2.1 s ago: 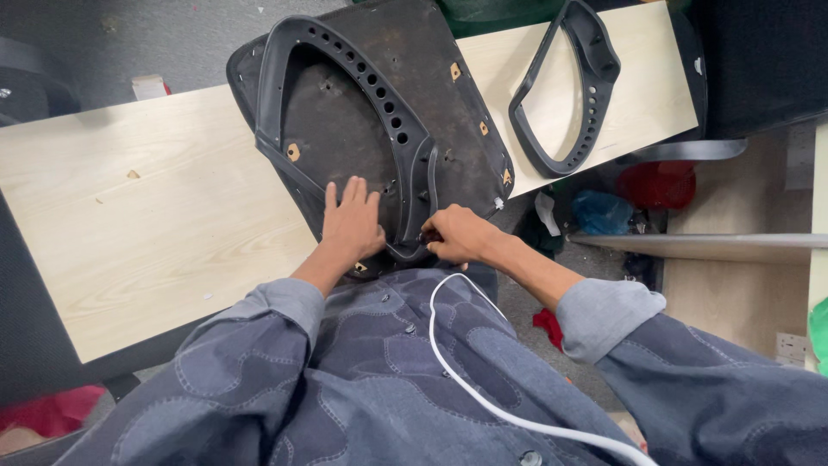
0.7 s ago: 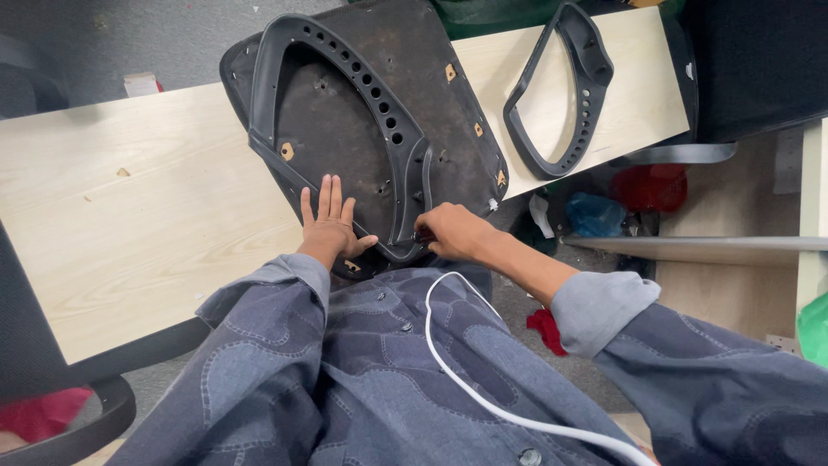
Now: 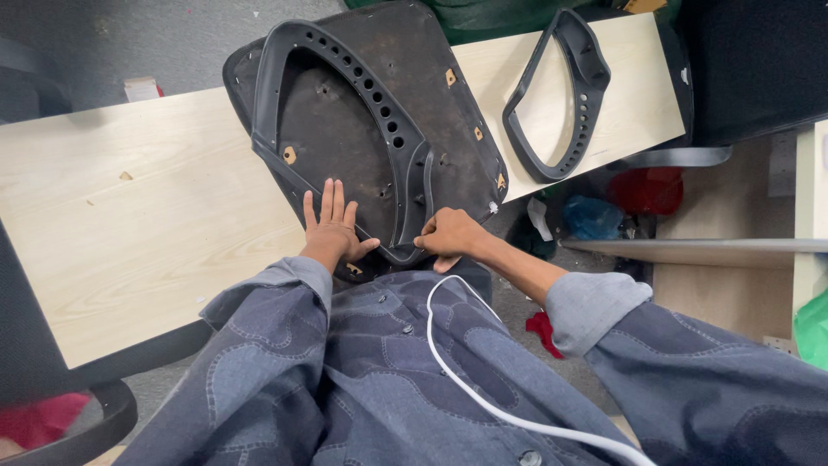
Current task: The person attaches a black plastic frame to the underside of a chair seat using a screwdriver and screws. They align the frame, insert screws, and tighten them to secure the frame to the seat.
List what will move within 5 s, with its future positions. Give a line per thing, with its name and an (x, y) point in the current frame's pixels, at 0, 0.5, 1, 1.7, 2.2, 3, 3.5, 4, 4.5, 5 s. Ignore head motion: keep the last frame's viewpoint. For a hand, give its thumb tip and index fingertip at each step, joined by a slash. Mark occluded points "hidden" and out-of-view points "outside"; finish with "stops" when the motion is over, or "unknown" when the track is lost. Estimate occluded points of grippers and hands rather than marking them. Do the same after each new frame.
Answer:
right hand: (420, 243)/(426, 239) (423, 245)/(413, 232) (419, 242)/(421, 224) (421, 243)/(427, 242) (429, 249)/(414, 239) (436, 247)/(415, 231) (423, 233)/(429, 225) (425, 242)/(419, 226) (417, 236)/(420, 219) (419, 238)/(426, 230)

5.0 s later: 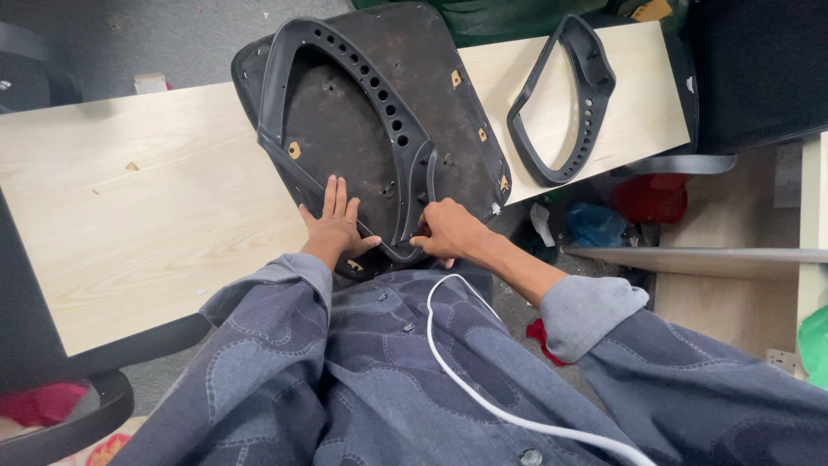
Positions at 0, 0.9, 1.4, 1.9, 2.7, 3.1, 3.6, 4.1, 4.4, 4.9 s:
right hand: (419, 242)/(426, 235) (421, 238)/(427, 227) (430, 249)/(414, 226) (422, 234)/(426, 237) (421, 234)/(425, 228) (428, 244)/(413, 222) (418, 228)/(427, 224) (432, 241)/(418, 228) (425, 228)/(433, 230) (433, 243)/(416, 231)

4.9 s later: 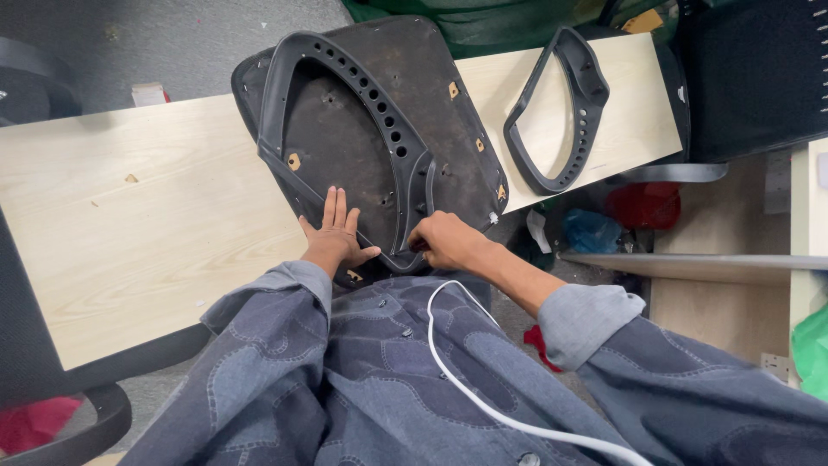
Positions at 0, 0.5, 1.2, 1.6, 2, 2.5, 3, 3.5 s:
right hand: (428, 253)/(412, 241) (419, 252)/(416, 231) (412, 246)/(421, 245) (430, 254)/(414, 238) (417, 257)/(429, 244) (411, 245)/(444, 258) (426, 256)/(417, 237) (431, 260)/(432, 241)

